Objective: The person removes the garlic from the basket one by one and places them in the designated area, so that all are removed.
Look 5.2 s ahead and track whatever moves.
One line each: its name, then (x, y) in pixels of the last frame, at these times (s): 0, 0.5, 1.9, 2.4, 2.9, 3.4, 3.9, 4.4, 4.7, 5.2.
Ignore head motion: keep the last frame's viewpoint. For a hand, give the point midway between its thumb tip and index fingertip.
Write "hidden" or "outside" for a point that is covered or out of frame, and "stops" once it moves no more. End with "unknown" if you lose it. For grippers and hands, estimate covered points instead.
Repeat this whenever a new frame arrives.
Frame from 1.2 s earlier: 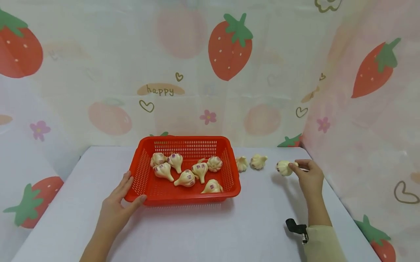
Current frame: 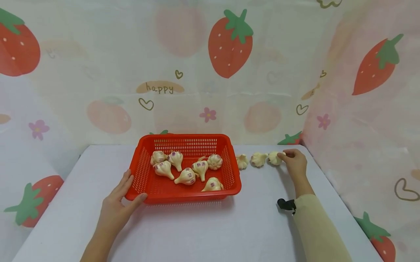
right hand: (274, 151) (272, 152) (252, 142) (219, 150) (194, 155) (178, 160) (178, 166) (180, 169) (179, 172) (179, 178)

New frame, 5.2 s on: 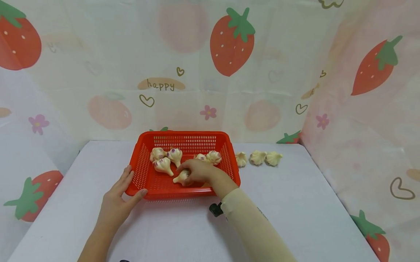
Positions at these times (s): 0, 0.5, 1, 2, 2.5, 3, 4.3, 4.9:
white garlic bulb: (184, 177) (183, 177) (182, 173) (185, 173) (196, 172) (214, 174) (268, 164) (280, 160)
right hand: (179, 175) (179, 176) (178, 170) (181, 164) (193, 164) (214, 166) (268, 159) (280, 154)

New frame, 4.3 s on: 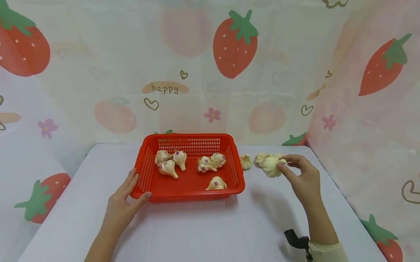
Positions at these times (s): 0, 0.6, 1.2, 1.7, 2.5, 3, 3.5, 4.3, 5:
white garlic bulb: (272, 166) (286, 162) (301, 162) (306, 165) (303, 164) (300, 162) (296, 161) stops
right hand: (273, 161) (285, 156) (299, 155) (305, 158) (301, 157) (298, 155) (295, 153) (293, 153) (299, 150)

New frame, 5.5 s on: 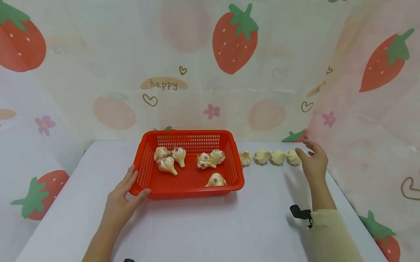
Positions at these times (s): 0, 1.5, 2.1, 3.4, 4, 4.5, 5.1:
right hand: (291, 143) (215, 139) (187, 142) (174, 140) (176, 149) (175, 154) (180, 156)

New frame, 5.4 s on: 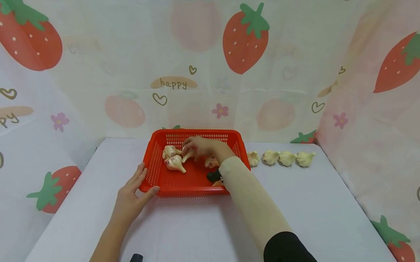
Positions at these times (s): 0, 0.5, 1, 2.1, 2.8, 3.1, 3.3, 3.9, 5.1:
white garlic bulb: (190, 153) (197, 154) (199, 153) (195, 145) (220, 157) (234, 161) (245, 166) (274, 169) (314, 159)
right hand: (188, 157) (190, 158) (188, 151) (188, 136) (218, 147) (233, 154) (244, 159) (274, 161) (313, 152)

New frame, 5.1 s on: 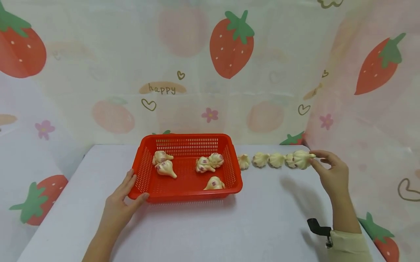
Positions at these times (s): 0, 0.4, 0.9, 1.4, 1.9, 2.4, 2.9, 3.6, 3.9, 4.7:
white garlic bulb: (302, 159) (311, 153) (315, 149) (315, 152) (312, 159) (311, 162) (310, 162) (312, 163) (312, 163) hidden
right hand: (301, 153) (309, 147) (313, 143) (311, 146) (309, 152) (308, 155) (307, 156) (310, 154) (313, 148) (286, 148)

